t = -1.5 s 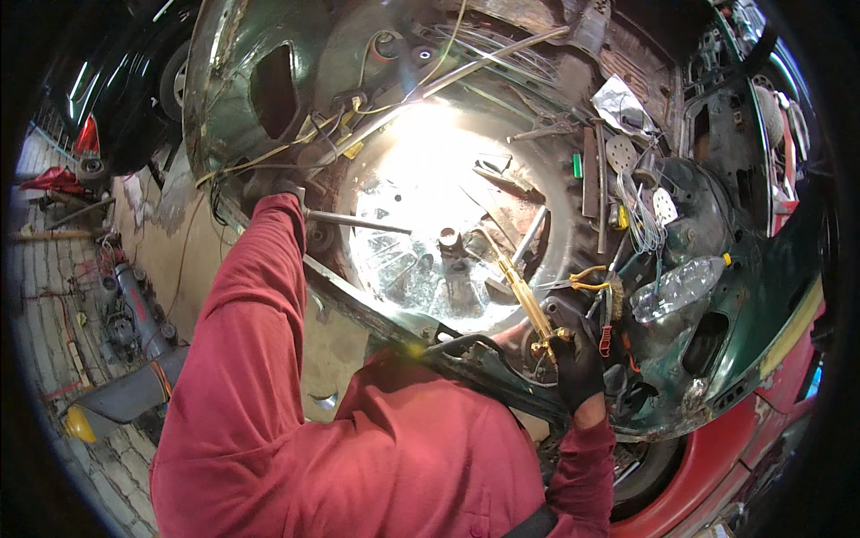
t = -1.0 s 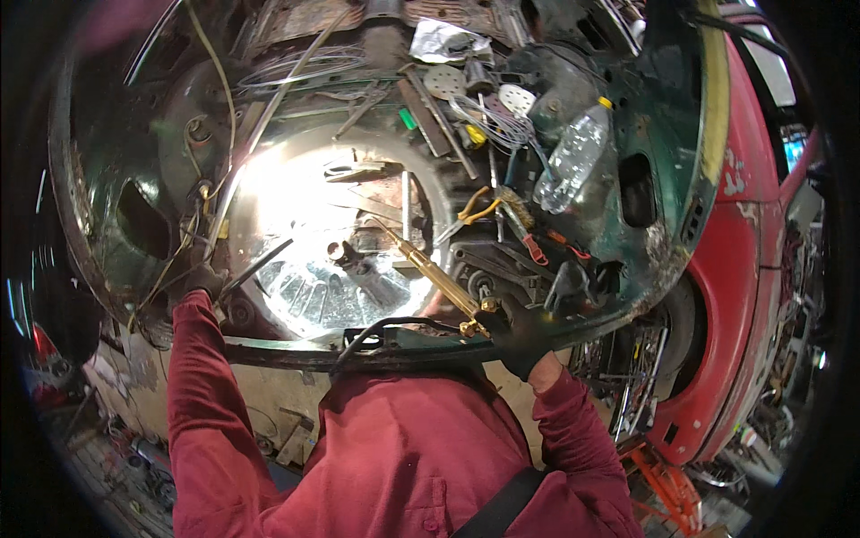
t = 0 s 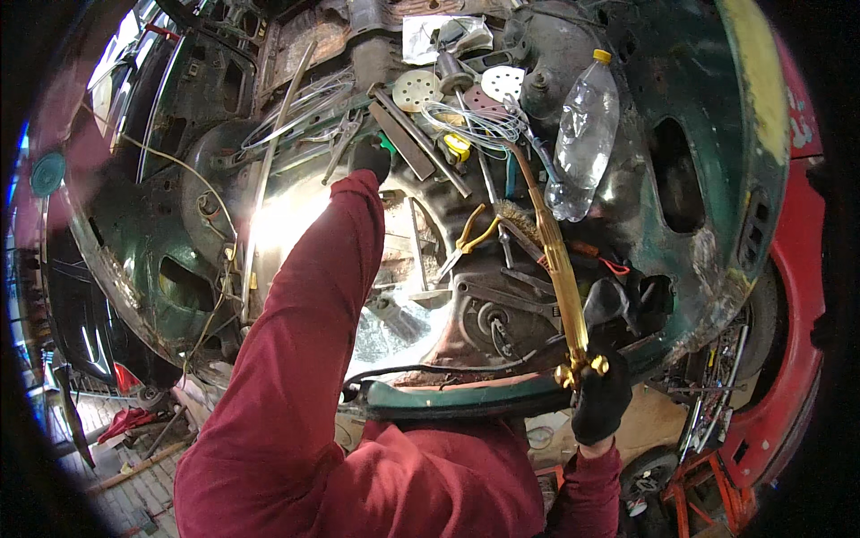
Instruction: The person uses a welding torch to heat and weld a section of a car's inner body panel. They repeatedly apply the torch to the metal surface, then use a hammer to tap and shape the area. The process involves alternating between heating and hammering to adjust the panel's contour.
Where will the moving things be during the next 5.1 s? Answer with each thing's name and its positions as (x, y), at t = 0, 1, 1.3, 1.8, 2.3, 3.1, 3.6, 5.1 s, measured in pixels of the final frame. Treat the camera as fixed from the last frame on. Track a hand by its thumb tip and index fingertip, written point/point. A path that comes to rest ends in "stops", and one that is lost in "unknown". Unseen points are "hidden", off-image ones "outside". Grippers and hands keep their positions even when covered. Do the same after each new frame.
brass welding torch: (559, 262) (553, 257) (538, 284) (450, 371) (461, 373) (437, 339) (430, 329) (545, 215)
green lighter: (387, 144) (413, 198) (373, 261) (284, 363) hidden hidden hidden (475, 186)
left hand: (387, 150)/(380, 143) (409, 190)/(412, 179) (380, 258)/(389, 238) (257, 302)/(293, 339) (290, 348)/(311, 363) (505, 454)/(518, 425) (506, 444)/(516, 408) (361, 277)/(353, 272)
right hand: (592, 369)/(593, 351) (592, 367)/(590, 354) (595, 374)/(589, 363) (574, 460)/(561, 432) (562, 460)/(562, 422) (541, 422)/(534, 387) (522, 423)/(513, 397) (636, 329)/(624, 310)

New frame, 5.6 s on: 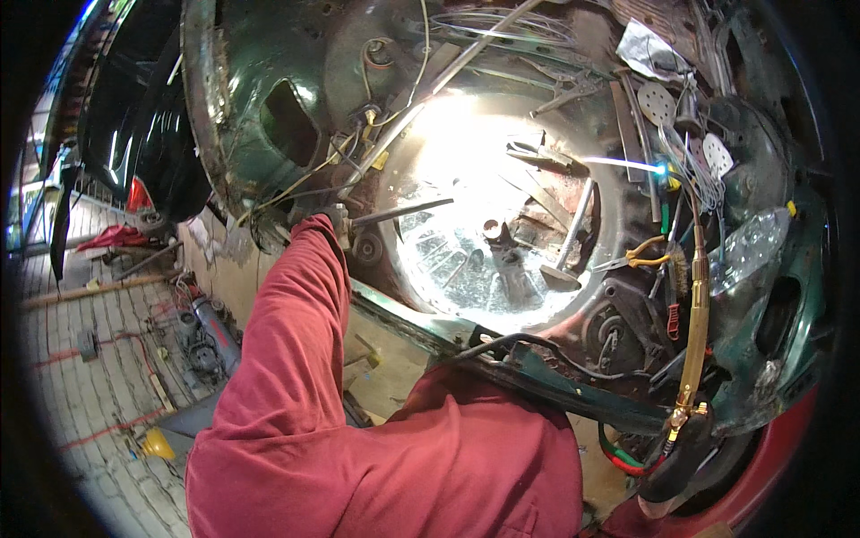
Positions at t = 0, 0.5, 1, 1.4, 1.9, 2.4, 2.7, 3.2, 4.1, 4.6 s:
brass welding torch: (697, 309) (671, 310) (664, 297) (660, 292) (639, 277) (625, 269) (611, 269) (596, 197) (482, 245) (487, 253)
heavy block-head hammer: (379, 217) (376, 220) (382, 210) (370, 210) (383, 210) (396, 213) (396, 216) (403, 213) stops
left hand: (352, 210)/(336, 218) (358, 219)/(340, 225) (348, 209)/(328, 218) (349, 197)/(334, 191) (366, 208)/(346, 194) (383, 222)/(367, 200) (388, 226)/(375, 204) (406, 225)/(396, 204) stops
right hand: (702, 418)/(695, 402) (659, 426)/(665, 412) (671, 402)/(661, 387) (672, 394)/(664, 380) (663, 376)/(649, 366) (655, 361)/(642, 354) (649, 351)/(645, 341) (661, 250)/(661, 243) (504, 263)/(519, 254) (501, 269)/(517, 257)

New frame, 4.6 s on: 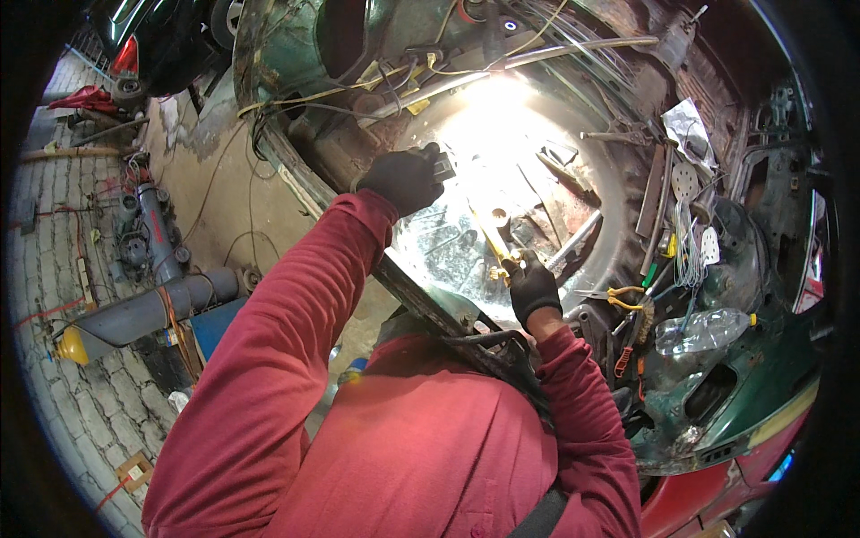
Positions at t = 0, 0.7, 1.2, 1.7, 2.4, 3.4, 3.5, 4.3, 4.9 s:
right hand: (505, 261)/(519, 255) (513, 262)/(523, 259) (515, 260)/(527, 258) (517, 261)/(528, 257) (526, 257)/(540, 256) (520, 264)/(532, 262) (519, 265)/(531, 263) (521, 259)/(533, 257) (512, 256)/(522, 257)

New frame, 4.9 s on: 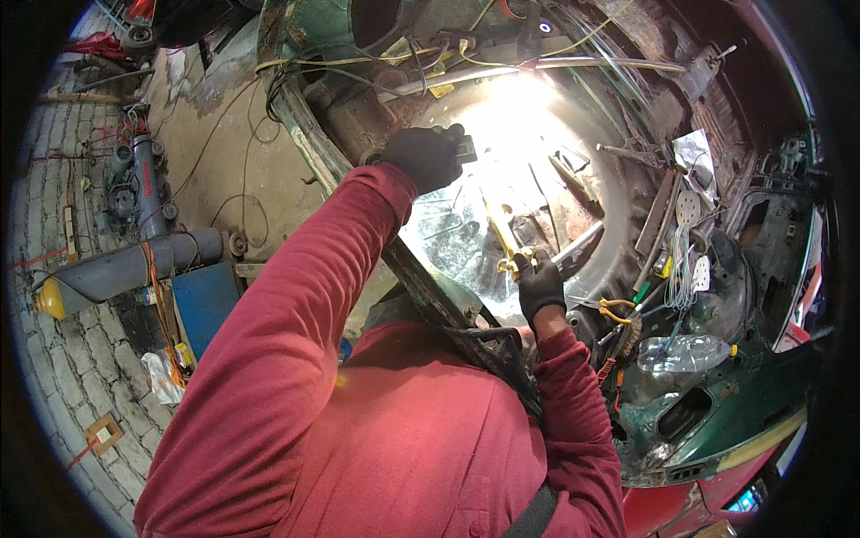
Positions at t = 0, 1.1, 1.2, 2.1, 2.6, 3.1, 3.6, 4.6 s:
brass welding torch: (500, 229) (492, 201) (492, 201) (493, 205) (500, 208) (500, 212) (501, 210) (491, 208)
right hand: (516, 254)/(524, 256) (516, 215)/(524, 214) (516, 215)/(525, 215) (516, 218)/(528, 218) (526, 222)/(539, 220) (524, 224)/(535, 226) (525, 225)/(539, 223) (512, 222)/(521, 219)

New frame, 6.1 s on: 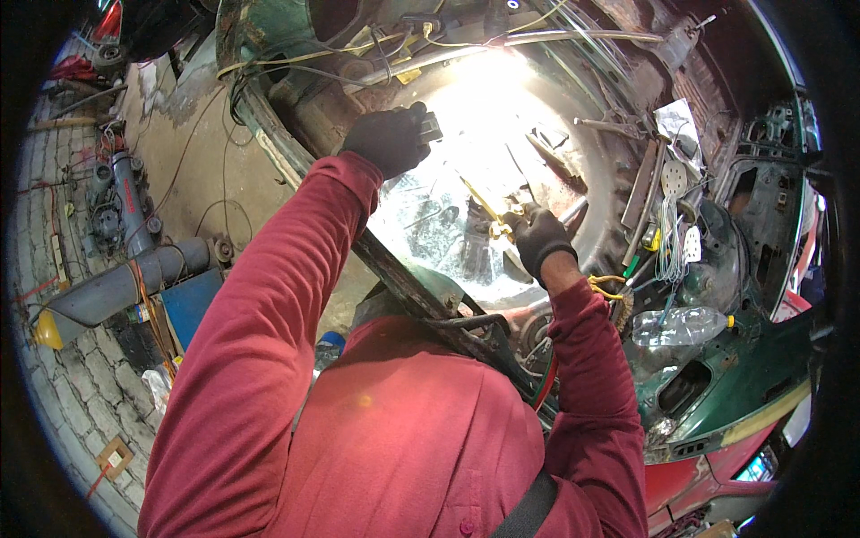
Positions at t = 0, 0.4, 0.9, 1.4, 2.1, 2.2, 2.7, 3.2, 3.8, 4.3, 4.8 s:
brass welding torch: (481, 202) (485, 205) (482, 205) (469, 199) (523, 229) (545, 238) (624, 364) (629, 317) stops
heavy block-head hammer: (429, 128) (428, 127) (428, 128) (427, 127) (413, 126) (409, 124) (418, 126) (423, 123) (425, 120) (437, 122) (440, 114)
left hand: (425, 145)/(412, 120) (424, 141)/(413, 120) (424, 143)/(412, 120) (421, 141)/(413, 124) (410, 141)/(399, 105) (408, 141)/(398, 109) (415, 144)/(407, 113) (418, 141)/(408, 115) (418, 134)/(414, 108) (426, 140)/(423, 114) (422, 124)/(420, 104)
right hand: (509, 214)/(519, 212) (512, 217)/(526, 217) (509, 217)/(518, 216) (491, 212)/(499, 212) (528, 274)/(552, 252) (549, 298)/(573, 267) (623, 414)/(617, 411) (560, 275)/(569, 256) (496, 503)/(490, 491) (485, 517)/(481, 508) (542, 276)/(543, 262)

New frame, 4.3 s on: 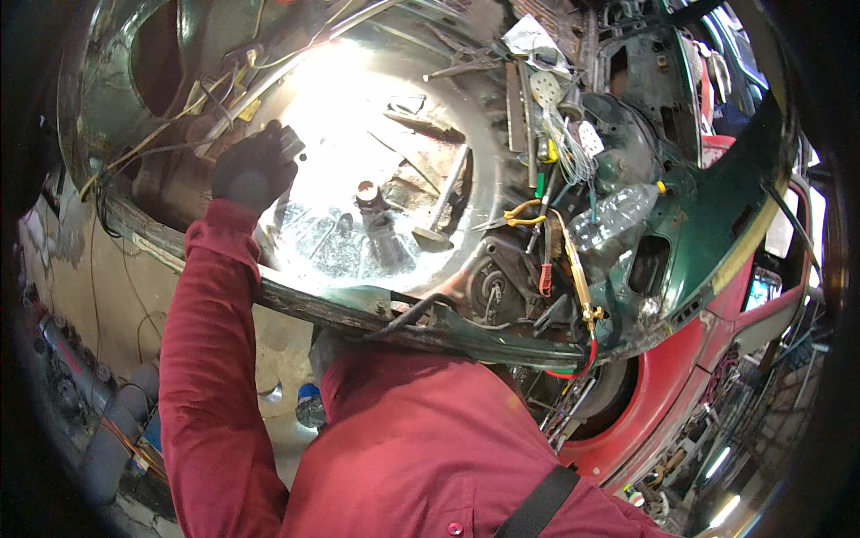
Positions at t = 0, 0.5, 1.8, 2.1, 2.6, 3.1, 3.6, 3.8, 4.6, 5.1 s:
heavy block-head hammer: (289, 143) (287, 133) (271, 122) (270, 123) (273, 120) (273, 112) (265, 116) (265, 120) (269, 112) (263, 116)
slim metal-handled body hammer: (446, 192) (446, 192) (332, 187) (328, 190) (339, 157) (343, 189) (323, 182) (327, 199) (320, 165) (324, 182)
yellow-handled pliers: (512, 218) (512, 218) (512, 218) (512, 218) (512, 218) (484, 223) (380, 220) stops
left hand: (286, 165)/(273, 141) (275, 152)/(265, 134) (274, 145)/(259, 130) (271, 147)/(259, 128) (270, 143)/(256, 123) (272, 141)/(264, 126) (266, 145)/(254, 127) (272, 147)/(262, 129) (266, 141)/(253, 126) (271, 147)/(257, 132)
right hand: (540, 471)/(531, 465) (458, 236)/(453, 223) (357, 207)/(356, 186) (353, 203)/(354, 187) (359, 186)/(359, 171) (370, 202)/(366, 185) (357, 209)/(345, 184) (366, 218)/(352, 199) (350, 206)/(341, 183) (355, 210)/(346, 190)

